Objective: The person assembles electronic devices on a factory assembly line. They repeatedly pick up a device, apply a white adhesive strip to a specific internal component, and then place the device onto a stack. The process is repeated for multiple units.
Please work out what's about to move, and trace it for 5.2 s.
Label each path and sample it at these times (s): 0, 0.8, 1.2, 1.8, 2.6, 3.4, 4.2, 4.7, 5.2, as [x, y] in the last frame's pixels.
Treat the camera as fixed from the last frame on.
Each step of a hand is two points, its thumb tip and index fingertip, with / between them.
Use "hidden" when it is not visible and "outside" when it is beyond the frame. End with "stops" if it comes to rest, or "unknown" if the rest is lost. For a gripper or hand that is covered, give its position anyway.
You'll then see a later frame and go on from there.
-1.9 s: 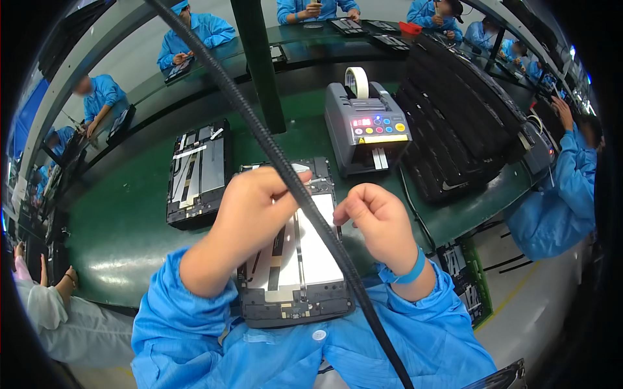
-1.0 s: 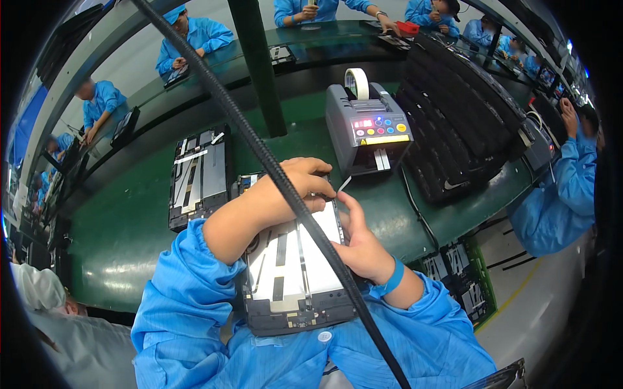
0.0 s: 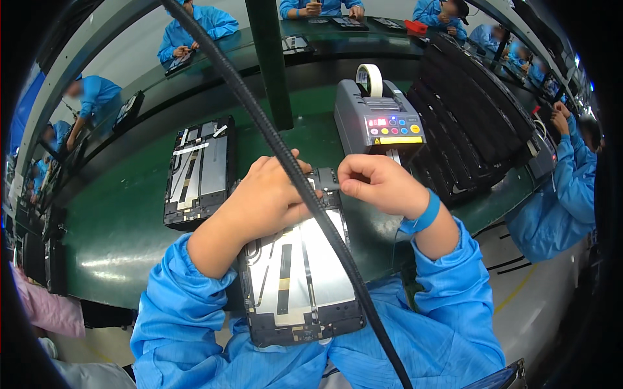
open tablet with silver back plate: [295, 263] [297, 261] [297, 261] [297, 261] [207, 176] [191, 167] stops
short white adhesive strip: [330, 162] [325, 197] hidden hidden [234, 96] [213, 125] stops
long white adhesive strip: hidden hidden hidden hidden hidden [381, 166] [281, 286] [245, 225] [246, 221]
short white adhesive strip: hidden hidden hidden hidden hidden hidden hidden [271, 175] [231, 171]
left hand: [307, 214]/[315, 196] [313, 196]/[314, 192] [315, 195]/[319, 191] [300, 204]/[318, 203] [129, 213]/[162, 164] [172, 242]/[170, 217] [291, 286]/[286, 282] [241, 231]/[235, 216] [249, 234]/[244, 218]
right hand: [342, 191]/[340, 183] [330, 191]/[339, 194] [328, 190]/[334, 189] [330, 189]/[335, 184] [238, 209]/[260, 142] [383, 163]/[384, 153] [297, 280]/[300, 276] [274, 212]/[269, 195] [256, 193]/[241, 180]

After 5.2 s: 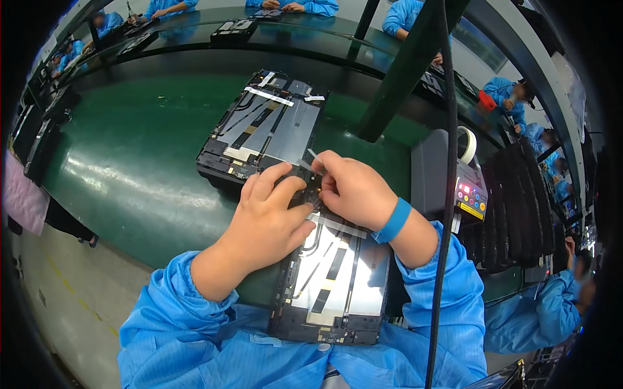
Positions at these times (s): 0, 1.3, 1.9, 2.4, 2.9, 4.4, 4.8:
short white adhesive strip: [313, 155] [337, 155] [328, 156] [330, 157] [330, 159] [335, 153] [339, 158]
right hand: [327, 191]/[320, 170] [330, 196]/[334, 179] [325, 193]/[330, 177] [327, 195]/[330, 179] [330, 195]/[332, 180] [329, 196]/[334, 179] [324, 207]/[323, 199]

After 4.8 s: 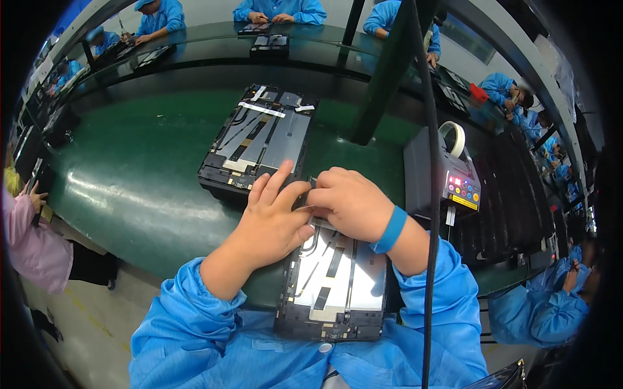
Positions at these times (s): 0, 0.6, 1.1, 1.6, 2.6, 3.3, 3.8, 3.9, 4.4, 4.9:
short white adhesive strip: [321, 185] [322, 200] hidden hidden [334, 200] hidden hidden hidden hidden hidden
short white adhesive strip: [331, 164] [337, 171] [331, 177] [326, 183] hidden [392, 223] [392, 229] [401, 208] [380, 227] [367, 225]
left hand: [310, 232]/[309, 213] [318, 237]/[311, 212] [315, 237]/[316, 214] [310, 234]/[314, 212] [341, 300]/[342, 288] [378, 233]/[388, 216] [362, 242]/[369, 230] [360, 243]/[368, 231] [358, 236]/[366, 226] [363, 230]/[360, 222]
right hand: [319, 210]/[318, 203] [329, 192]/[331, 199] [329, 194]/[337, 198] [338, 199]/[323, 190] [352, 294]/[350, 285] [368, 270]/[389, 230] [370, 282]/[393, 234] [381, 261]/[400, 218] [390, 232]/[390, 225] [373, 228]/[378, 227]

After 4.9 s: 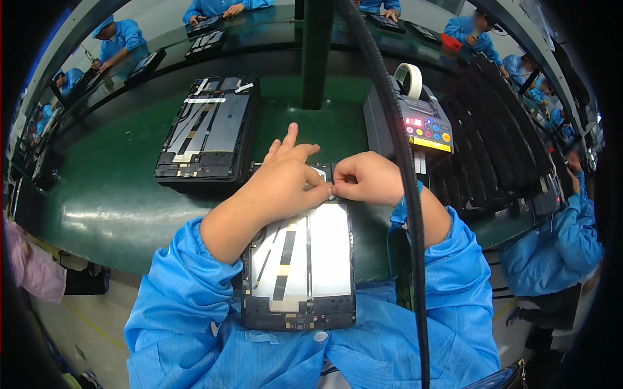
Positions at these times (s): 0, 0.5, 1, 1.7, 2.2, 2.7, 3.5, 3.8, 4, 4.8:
open tablet with silver back plate: [299, 251] [299, 251] [302, 238] [203, 113] [205, 108] [205, 111] [199, 112] [197, 112] stops
stack of open tablets: [208, 142] [208, 142] [208, 142] [208, 142] [209, 136] [210, 136] [200, 137] [198, 135] stops
long white adhesive strip: hidden hidden hidden [201, 89] [201, 86] [200, 89] [190, 86] [190, 87] stops
short white adhesive strip: hidden hidden hidden [193, 76] [190, 76] hidden hidden [180, 75] stops
short white adhesive strip: [330, 189] [338, 188] [352, 171] [240, 75] [240, 71] [237, 75] [232, 69] stops
left hand: [324, 194]/[321, 187] [319, 205]/[325, 179] [277, 342]/[235, 240] [142, 148]/[166, 119] [196, 179]/[167, 136] [201, 186]/[163, 139] [192, 183]/[169, 151] [193, 185]/[173, 149] [190, 183]/[172, 148] [179, 177]/[161, 137]
right hand: [335, 191]/[343, 189] [346, 183]/[355, 188] [355, 287]/[368, 230] [229, 128]/[259, 116] [232, 129]/[253, 110] [244, 120]/[257, 115] [224, 120]/[232, 109] [222, 115]/[229, 106] [221, 116]/[227, 107] [219, 118]/[248, 100]

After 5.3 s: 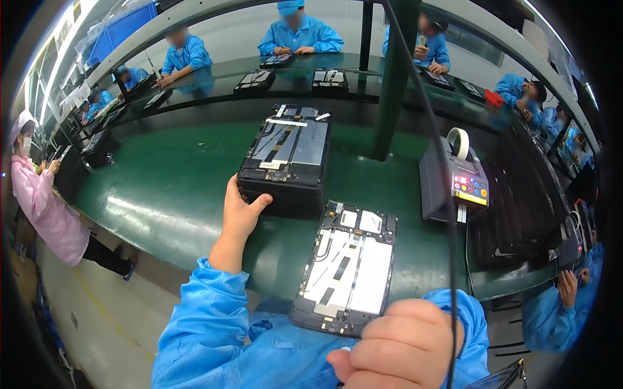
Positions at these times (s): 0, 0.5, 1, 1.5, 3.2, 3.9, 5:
open tablet with silver back plate: [288, 144] [289, 147] [284, 141] [268, 137] [244, 192] stops
stack of open tablets: [286, 163] [288, 167] [282, 161] [269, 155] [248, 213] [246, 207] [246, 207]
long white adhesive strip: [286, 123] [287, 129] [284, 122] [271, 119] [244, 163] stops
short white adhesive strip: [280, 111] [282, 118] [280, 112] [270, 110] [238, 149] stops
short white adhesive strip: [322, 117] [324, 122] [320, 117] [303, 116] [282, 155] stops
long white adhesive strip: hidden hidden hidden hidden hidden [458, 217] [382, 299]
left hand: [272, 196]/[245, 173] [312, 227]/[317, 218] [319, 203]/[323, 182] [300, 194]/[304, 177] [202, 234]/[200, 206] [235, 283]/[218, 265] [368, 298]/[368, 292]
right hand: [340, 362]/[344, 359] outside [410, 321]/[422, 326] [403, 282]/[409, 280] [266, 248]/[288, 205] [342, 274]/[345, 232] [374, 298]/[372, 296]

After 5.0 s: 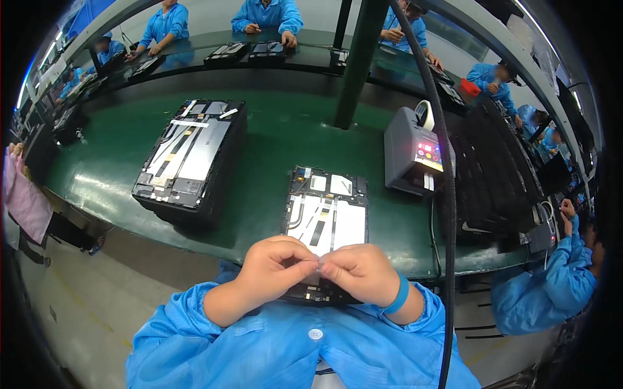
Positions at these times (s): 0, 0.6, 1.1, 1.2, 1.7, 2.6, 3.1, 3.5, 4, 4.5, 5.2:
long white adhesive strip: [319, 263] [296, 193] [299, 186] [299, 186] [299, 186] [299, 186] [299, 186] [299, 186] [299, 186] [299, 186] hidden
short white adhesive strip: hidden hidden [292, 172] [297, 171] [304, 170] [303, 188] [309, 185] [308, 176] stops
short white adhesive strip: hidden [327, 172] [296, 160] [302, 159] [309, 157] [312, 171] [314, 167] [316, 156] hidden hidden [381, 178]
left hand: [315, 267]/[316, 260] [286, 208]/[290, 195] [290, 206]/[295, 197] [291, 206]/[295, 196] [291, 201]/[302, 187] [291, 203]/[302, 193] [291, 204]/[303, 191] [292, 203]/[302, 189] [292, 203]/[302, 189] [323, 245]/[324, 224] [349, 209]/[352, 196]
right hand: [322, 267]/[322, 266] [322, 199]/[328, 193] [307, 184]/[308, 171] [311, 186]/[313, 173] [314, 186]/[318, 176] [308, 184]/[311, 182] [314, 180]/[321, 184] [317, 179]/[318, 172] [325, 196]/[308, 190] [337, 244]/[338, 246] [376, 196]/[379, 187]

